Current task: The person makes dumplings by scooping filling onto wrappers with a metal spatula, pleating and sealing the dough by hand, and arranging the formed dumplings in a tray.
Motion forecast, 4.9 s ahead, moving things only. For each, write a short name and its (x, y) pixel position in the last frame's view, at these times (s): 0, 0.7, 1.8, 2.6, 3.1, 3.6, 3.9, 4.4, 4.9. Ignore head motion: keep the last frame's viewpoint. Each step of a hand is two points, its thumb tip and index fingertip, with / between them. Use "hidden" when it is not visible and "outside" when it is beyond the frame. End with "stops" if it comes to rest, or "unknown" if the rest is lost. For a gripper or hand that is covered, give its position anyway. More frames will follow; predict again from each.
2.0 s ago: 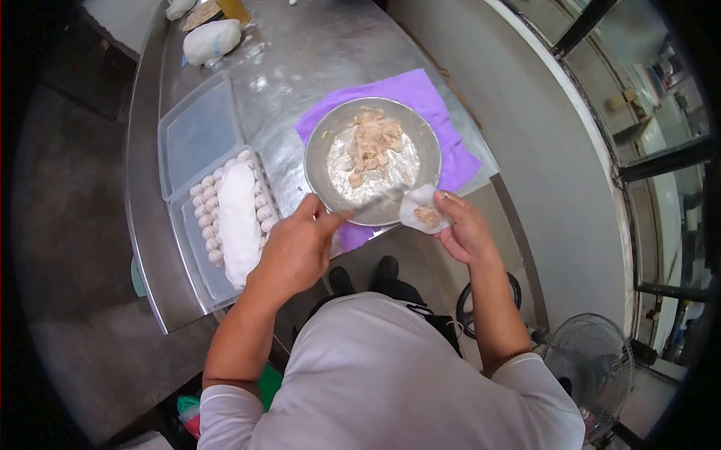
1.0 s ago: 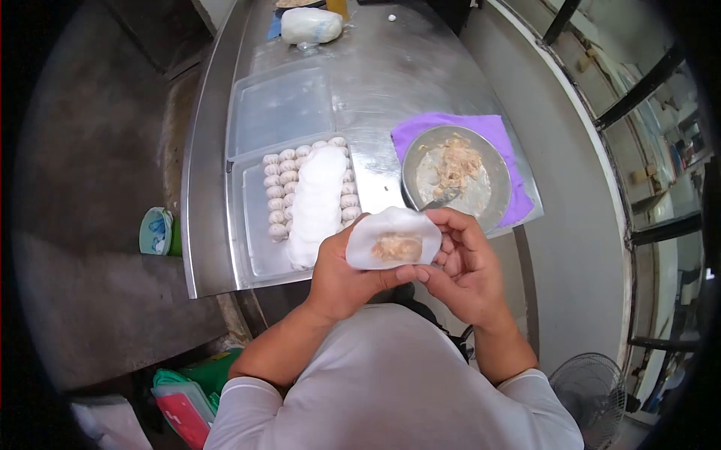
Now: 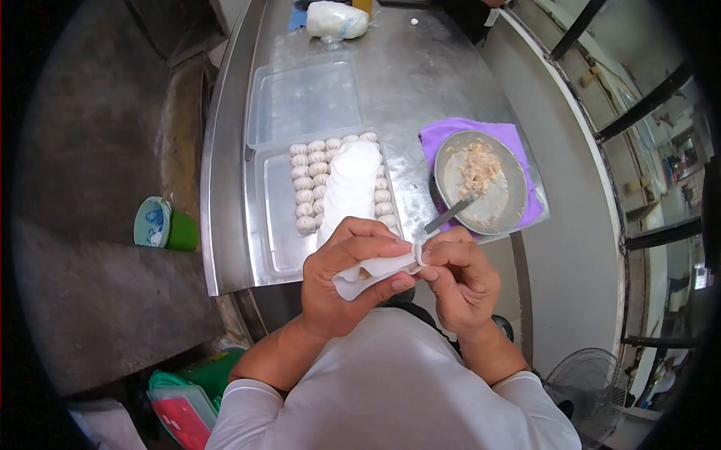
dumpling wrapper with filling: (379, 270) (391, 286) (418, 291) (519, 272) (572, 261) (593, 257) (588, 257) (573, 262) (532, 268)
left hand: (409, 283)/(404, 247) (422, 305)/(416, 265) (438, 316)/(439, 284) (516, 291)/(523, 261) (563, 265)/(555, 248) (592, 255)/(572, 244) (575, 254)/(559, 244) (553, 251)/(548, 246) (525, 242)/(512, 233)
right hand: (411, 272)/(414, 254) (430, 281)/(431, 267) (444, 299)/(448, 280) (530, 282)/(534, 274) (571, 268)/(573, 257) (590, 264)/(587, 254) (594, 262)/(588, 256) (581, 265)/(574, 260) (536, 276)/(529, 272)

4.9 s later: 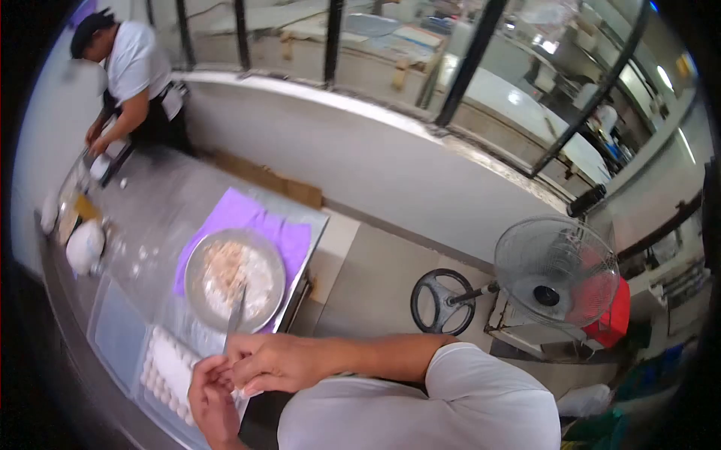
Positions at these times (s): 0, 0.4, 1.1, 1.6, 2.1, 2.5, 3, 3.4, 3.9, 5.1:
dumpling wrapper with filling: (237, 391) (204, 413) (193, 434) (168, 449) (188, 446) (192, 440) (196, 429) stops
overlapping pile of white wrappers: (176, 369) (176, 369) (176, 369) (176, 369) (191, 383) (187, 379) (185, 375) (193, 386) stops
left hand: (208, 383)/(220, 361) (200, 416)/(194, 394) (197, 441)/(183, 425) outside/(161, 443) (195, 449)/(184, 445) (198, 443)/(188, 439) (200, 433)/(193, 427) (202, 429)/(188, 431) (189, 437)/(186, 440) (185, 435)/(185, 438)
right hand: (250, 389)/(248, 385) (213, 413)/(204, 400) (185, 420)/(204, 426) (174, 428)/(162, 405) (199, 425)/(160, 406) (198, 419)/(188, 421) (198, 415)/(197, 417) (172, 375)/(164, 372) (167, 378)/(166, 368) (159, 363)/(160, 355)

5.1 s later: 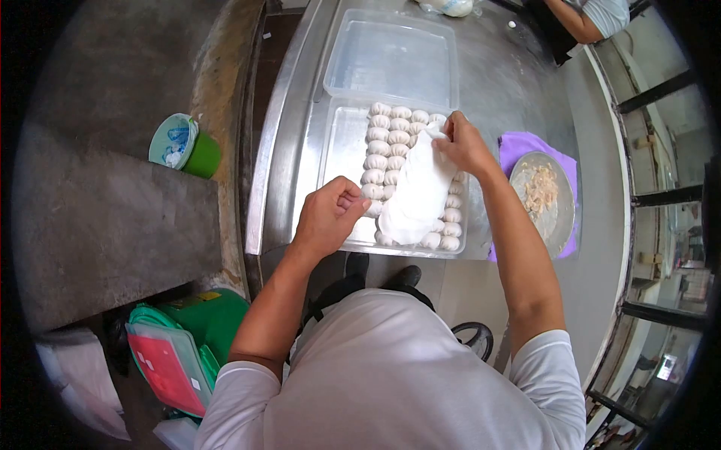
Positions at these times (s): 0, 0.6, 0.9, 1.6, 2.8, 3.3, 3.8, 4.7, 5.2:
round white dumpling wrapper: (435, 139) (498, 115) (472, 173) (438, 185) (445, 200) (440, 195) (440, 200) (447, 216) (438, 205)
left hand: (367, 201)/(356, 199) (371, 197)/(362, 190) (412, 156)/(419, 150) (417, 187)/(420, 183) (415, 191)/(420, 184) (421, 184)/(420, 181) (424, 199)/(427, 194) (411, 195)/(416, 191) (406, 194)/(409, 180)
right hand: (437, 139)/(446, 139) (508, 112)/(503, 104) (484, 157)/(473, 140) (424, 190)/(432, 190) (427, 194)/(429, 190) (437, 191)/(438, 188) (432, 191)/(438, 184) (441, 196)/(430, 187) (440, 189)/(438, 180)

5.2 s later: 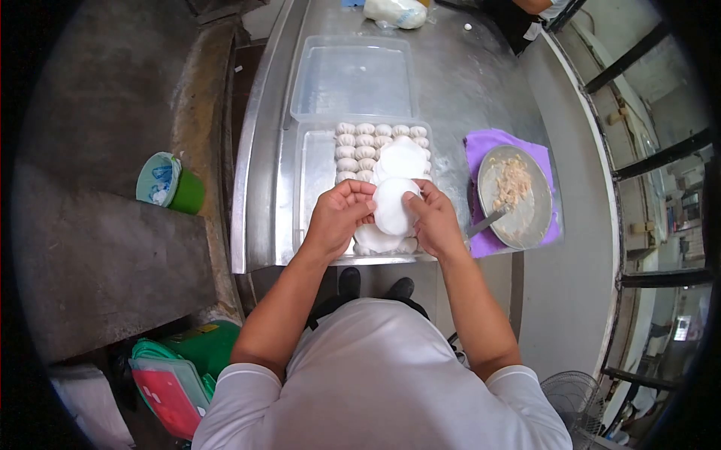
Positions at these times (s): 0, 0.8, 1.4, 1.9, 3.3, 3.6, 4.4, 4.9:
metal spatula: (486, 223) (486, 223) (486, 223) (486, 223) (514, 212) (509, 203) (510, 223) (513, 224)
round white dumpling wrapper: (395, 206) (388, 212) (384, 211) (390, 213) (523, 271) (518, 277) (531, 262) (533, 258)
left hand: (373, 203)/(375, 190) (382, 209)/(383, 197) (383, 201)/(383, 198) (364, 203)/(365, 199) (491, 224)/(502, 212) (497, 206)/(502, 200) (498, 226)/(502, 223) (494, 232)/(501, 225)
right hand: (406, 194)/(404, 186) (397, 208)/(394, 206) (396, 202)/(394, 202) (411, 203)/(407, 198) (535, 258)/(522, 255) (523, 267)/(513, 267) (547, 256)/(534, 251) (549, 252)/(536, 246)

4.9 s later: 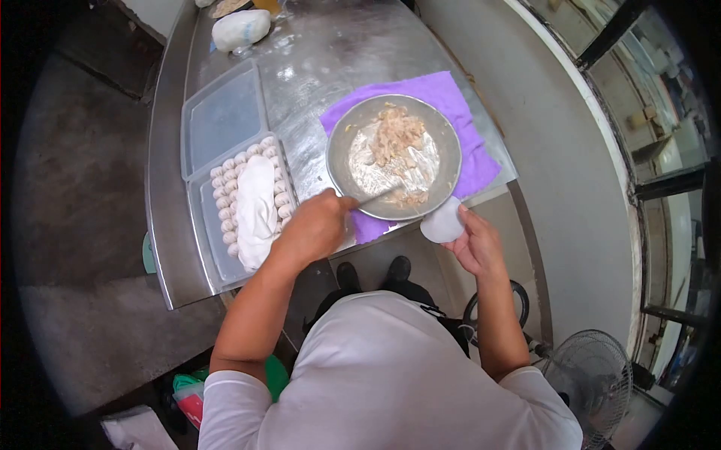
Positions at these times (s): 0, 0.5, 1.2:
metal spatula: (375, 196) (375, 199) (417, 213)
left hand: (336, 218)/(355, 204) (337, 218)/(349, 206) (371, 236)/(397, 216)
right hand: (464, 207)/(446, 204) (462, 203)/(442, 200) (480, 199)/(455, 195)

